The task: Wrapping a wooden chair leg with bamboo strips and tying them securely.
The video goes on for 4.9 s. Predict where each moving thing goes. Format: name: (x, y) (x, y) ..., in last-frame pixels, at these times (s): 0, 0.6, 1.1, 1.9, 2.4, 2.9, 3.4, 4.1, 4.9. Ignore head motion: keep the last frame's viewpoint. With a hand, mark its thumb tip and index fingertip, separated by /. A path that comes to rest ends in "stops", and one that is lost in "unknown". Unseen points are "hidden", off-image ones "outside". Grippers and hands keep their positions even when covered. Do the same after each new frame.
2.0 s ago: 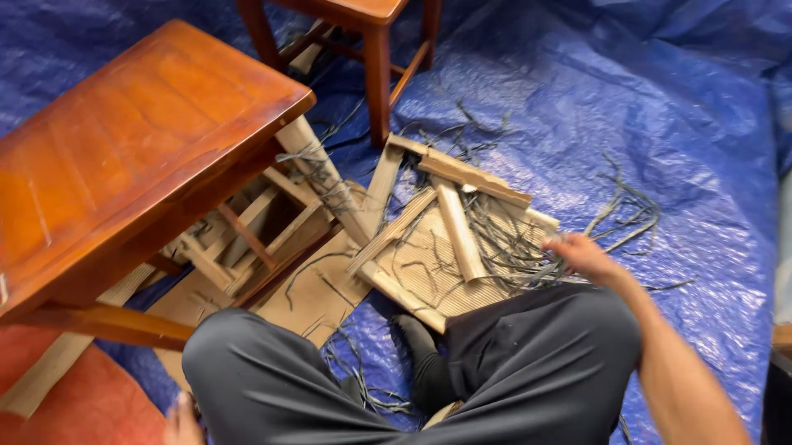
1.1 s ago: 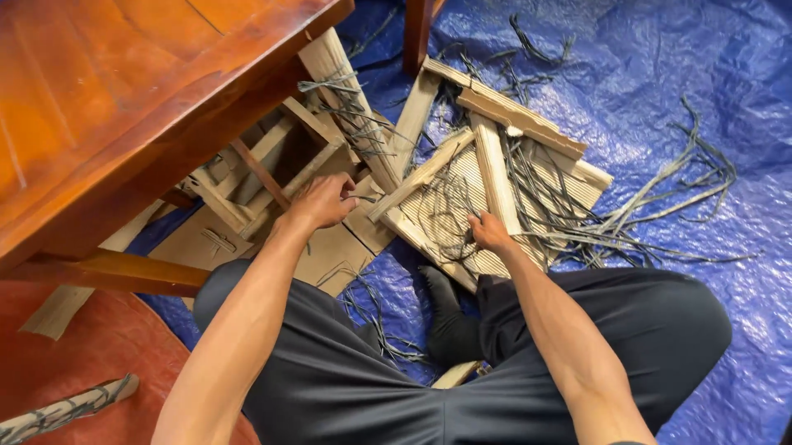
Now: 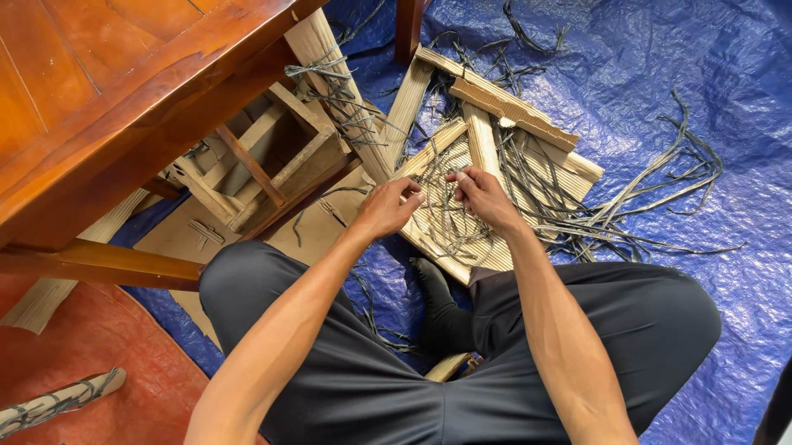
thin grey tying cord: (438, 180) (445, 184) (451, 183) (453, 191) (435, 177) (393, 152) (361, 118) (357, 144) (355, 164)
left hand: (423, 200)/(416, 191) (444, 176)/(447, 175) (439, 168)/(448, 170) (443, 184)/(440, 184) (428, 171)/(435, 170) (366, 170)/(365, 171) (339, 129)/(349, 123) (338, 153)/(338, 166) (354, 184)/(355, 189)
right hand: (458, 175)/(448, 182) (455, 191)/(443, 197) (460, 191)/(449, 198) (481, 188)/(469, 193) (438, 196)/(433, 187) (423, 139)/(412, 141) (381, 121)/(363, 113) (378, 161)/(381, 160) (361, 168)/(361, 162)

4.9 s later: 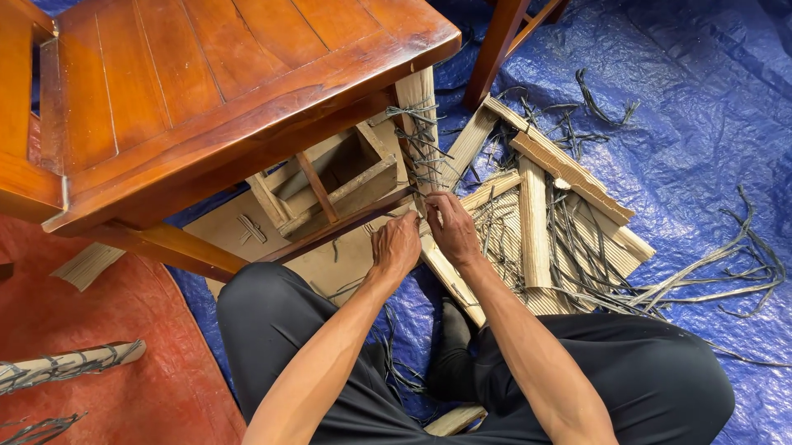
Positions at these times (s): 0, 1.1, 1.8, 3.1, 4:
thin grey tying cord: (421, 203) (422, 190) (423, 193) (422, 186) (422, 186)
left hand: (414, 220)/(413, 225) (411, 196)/(417, 192) (420, 196)/(414, 212) (398, 185)/(399, 187) (403, 183)/(400, 186)
right hand: (427, 208)/(429, 202) (425, 206)/(421, 198) (427, 208)/(428, 200) (442, 192)/(444, 193) (435, 192)/(436, 192)

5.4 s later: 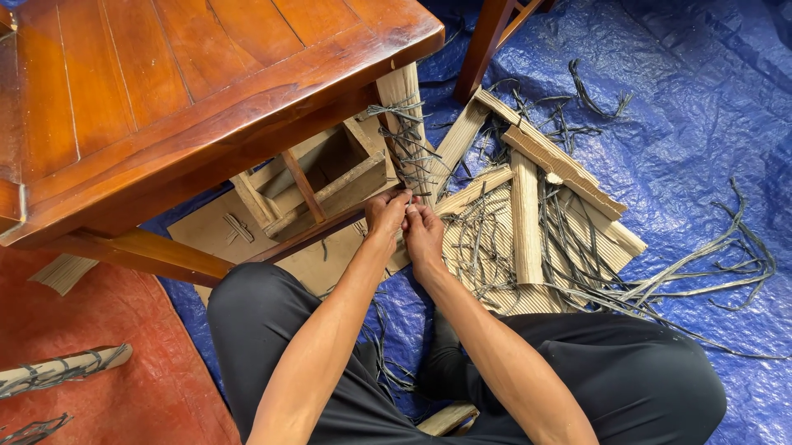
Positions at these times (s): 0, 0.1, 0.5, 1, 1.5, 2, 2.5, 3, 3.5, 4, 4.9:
right hand: (413, 205)/(404, 211) (410, 207)/(403, 215) (417, 201)/(414, 210) (423, 196)/(418, 199) (423, 199)/(419, 201) (417, 204)/(425, 203) (416, 201)/(420, 202) (423, 200)/(426, 201) (417, 199)/(420, 201) (416, 204)/(414, 207) (416, 200)/(413, 201)

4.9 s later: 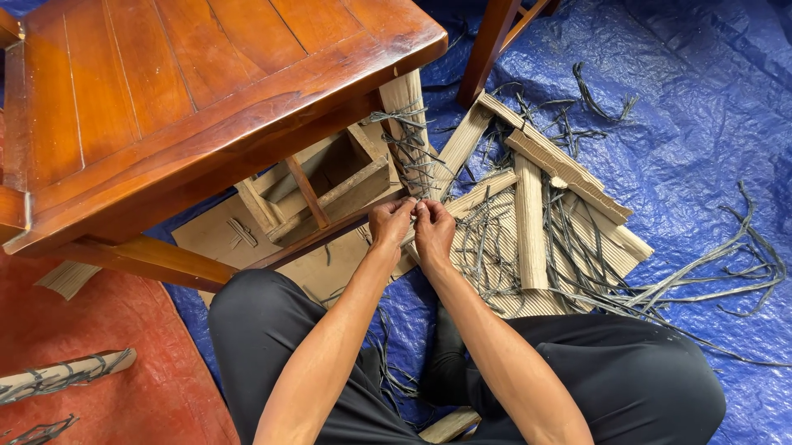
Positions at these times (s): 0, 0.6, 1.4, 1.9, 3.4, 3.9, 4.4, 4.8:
thin grey tying cord: hidden hidden hidden hidden hidden (470, 249) (465, 253) (454, 255)
left hand: (413, 198)/(417, 206) (413, 199)/(414, 206) (414, 202)/(407, 202) (411, 200)/(406, 196) (401, 197)/(397, 190) (399, 201)/(399, 193) (415, 214)/(415, 208) (441, 249)/(439, 244)
right hand: (420, 202)/(417, 203) (420, 200)/(418, 200) (424, 194)/(419, 199) (421, 193)/(417, 199) (449, 208)/(446, 211) (470, 260)/(471, 257) (483, 253)/(483, 250) (470, 249)/(470, 246)

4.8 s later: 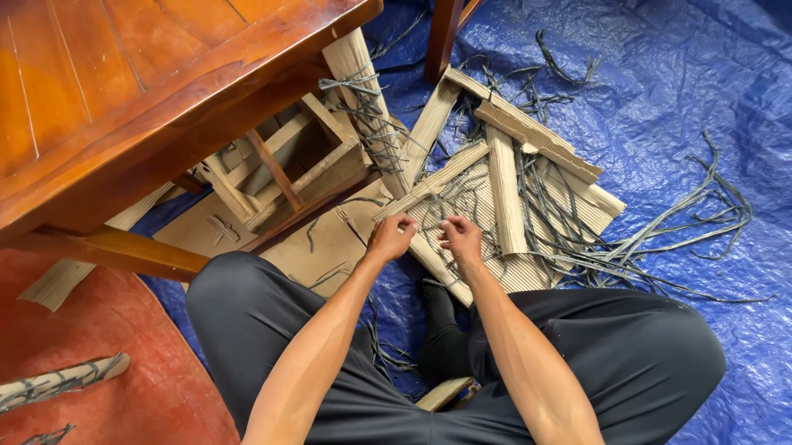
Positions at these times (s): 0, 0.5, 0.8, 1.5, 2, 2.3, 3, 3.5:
thin grey tying cord: (428, 229) (427, 232) (427, 229) (427, 199) (405, 178) (403, 184) (399, 196) (396, 198)
left hand: (415, 223)/(413, 220) (419, 216)/(418, 224) (423, 215)/(424, 221) (417, 209)/(418, 213) (383, 168)/(392, 164) (387, 173)/(394, 168) (366, 194)/(369, 193) (385, 202)/(384, 204)
right hand: (444, 222)/(444, 219) (447, 223)/(445, 223) (467, 214)/(477, 209) (447, 179)/(439, 181) (418, 155)/(413, 148) (420, 166)/(412, 158) (418, 194)/(421, 197) (406, 211)/(406, 205)

